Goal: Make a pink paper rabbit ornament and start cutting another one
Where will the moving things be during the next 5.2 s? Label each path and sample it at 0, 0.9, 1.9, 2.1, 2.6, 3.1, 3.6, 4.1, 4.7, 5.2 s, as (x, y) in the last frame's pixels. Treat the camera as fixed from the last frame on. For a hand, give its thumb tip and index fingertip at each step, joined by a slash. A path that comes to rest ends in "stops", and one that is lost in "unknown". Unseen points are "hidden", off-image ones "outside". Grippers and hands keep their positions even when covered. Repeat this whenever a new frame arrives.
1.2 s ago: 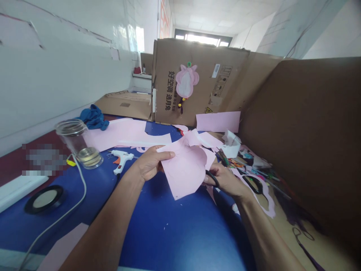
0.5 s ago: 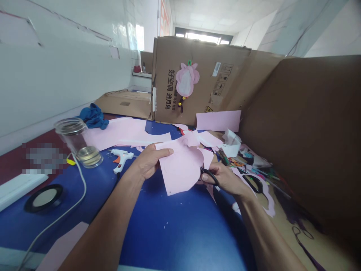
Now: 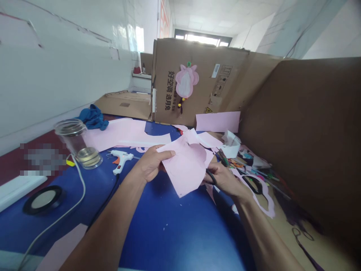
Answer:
pink paper piece: (184, 164) (190, 160) (188, 161) (189, 161) (190, 160) (191, 160) (185, 167) (184, 170) stops
black-handled scissors: (208, 173) (211, 174) (209, 175) (210, 174) (210, 175) (210, 178) (208, 180) (206, 181) (206, 182) hidden
left hand: (177, 154)/(175, 151) (181, 153)/(179, 149) (179, 153)/(177, 150) (180, 153)/(177, 150) (181, 152)/(178, 149) (180, 153)/(178, 151) (176, 153)/(174, 153) (178, 155)/(177, 156) stops
right hand: (196, 176)/(200, 181) (195, 175)/(199, 178) (196, 175)/(202, 179) (197, 175)/(205, 179) (196, 174)/(204, 178) (194, 173)/(190, 172) (193, 180)/(199, 185) (190, 183)/(189, 185) stops

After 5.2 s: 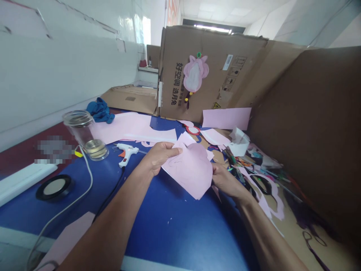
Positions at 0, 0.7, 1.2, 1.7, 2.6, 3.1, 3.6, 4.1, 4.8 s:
pink paper piece: (190, 167) (190, 169) (191, 171) (190, 171) (187, 175) (187, 175) (185, 176) (183, 177) (182, 181)
black-handled scissors: hidden hidden hidden hidden (202, 167) (201, 167) (200, 168) (199, 170) (200, 175)
left hand: (185, 151)/(182, 153) (186, 152)/(184, 155) (186, 153)/(184, 156) (185, 153)/(185, 155) (183, 153)/(181, 156) (182, 153)/(180, 157) (182, 155)/(178, 159) (182, 157)/(178, 160) (183, 159)/(177, 162)
right hand: (195, 179)/(195, 181) (195, 179)/(196, 182) (194, 179)/(193, 180) (194, 178)/(191, 179) (191, 181)/(190, 183) (190, 180)/(188, 180) (190, 181)/(185, 178) (190, 180)/(188, 183) (192, 182)/(190, 183)

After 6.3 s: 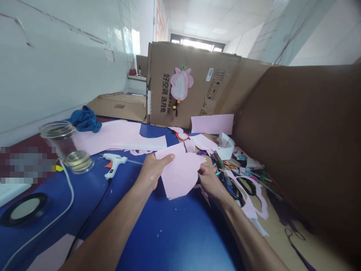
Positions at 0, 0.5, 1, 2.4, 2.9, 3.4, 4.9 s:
pink paper piece: (179, 170) (177, 171) (169, 170) (166, 170) (173, 158) (180, 151) (176, 147)
black-handled scissors: (196, 167) (195, 170) (192, 168) (191, 168) (195, 162) (200, 157) (198, 157)
left hand: (176, 156)/(173, 152) (175, 156)/(173, 153) (172, 154)/(169, 153) (172, 157)/(170, 155) (174, 163)/(173, 159) (173, 157)/(172, 155) (178, 156)/(170, 146)
right hand: (185, 172)/(182, 172) (187, 174)/(188, 179) (185, 174)/(193, 180) (187, 174)/(197, 183) (191, 167)/(196, 177) (195, 161)/(198, 172) (193, 160)/(196, 172)

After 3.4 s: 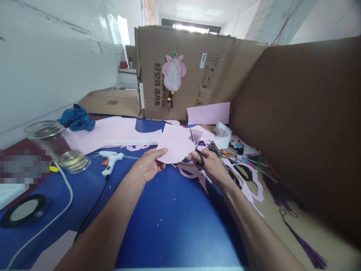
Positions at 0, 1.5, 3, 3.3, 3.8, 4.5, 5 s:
pink paper piece: (175, 144) (171, 140) (163, 137) (167, 139) (166, 141) (161, 139) (160, 138)
black-handled scissors: (196, 148) (193, 148) (190, 149) (190, 149) (190, 150) stops
left hand: (169, 150)/(168, 148) (173, 148)/(165, 140) (164, 140)/(152, 128) (172, 143)/(162, 131) (184, 152)/(174, 140) (172, 146)/(162, 137) (170, 143)/(158, 131)
right hand: (190, 152)/(195, 163) (189, 151)/(193, 163) (186, 155)/(187, 160) (186, 153)/(189, 163) (185, 153)/(188, 164) (182, 154)/(187, 166) (182, 155)/(182, 159)

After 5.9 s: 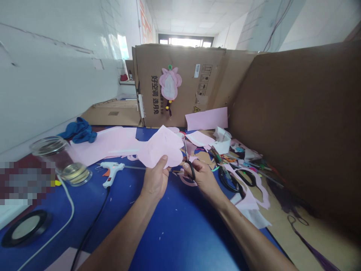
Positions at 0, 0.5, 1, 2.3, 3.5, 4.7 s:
pink paper piece: (161, 148) (160, 146) (158, 144) (154, 146) (152, 149) (152, 152)
black-handled scissors: (187, 158) (187, 158) (187, 160) (183, 164) (183, 170) (181, 172)
left hand: (170, 153)/(158, 140) (168, 152)/(156, 138) (162, 151)/(151, 135) (156, 152)/(148, 134) (153, 155)/(152, 139) (148, 151)/(153, 146)
right hand: (182, 162)/(187, 173) (182, 163)/(181, 165) (182, 166)/(178, 164) (180, 171)/(176, 169) (179, 177)/(175, 175) (179, 179)/(175, 177)

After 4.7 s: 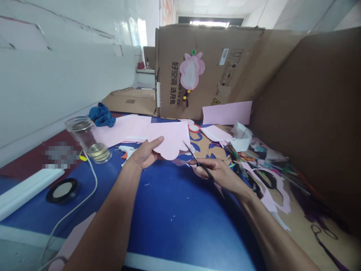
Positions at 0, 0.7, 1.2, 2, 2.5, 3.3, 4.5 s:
pink paper piece: (168, 139) (176, 131) (173, 133) stops
left hand: (165, 138)/(169, 134) (180, 136)/(178, 142) (180, 138)/(176, 142) stops

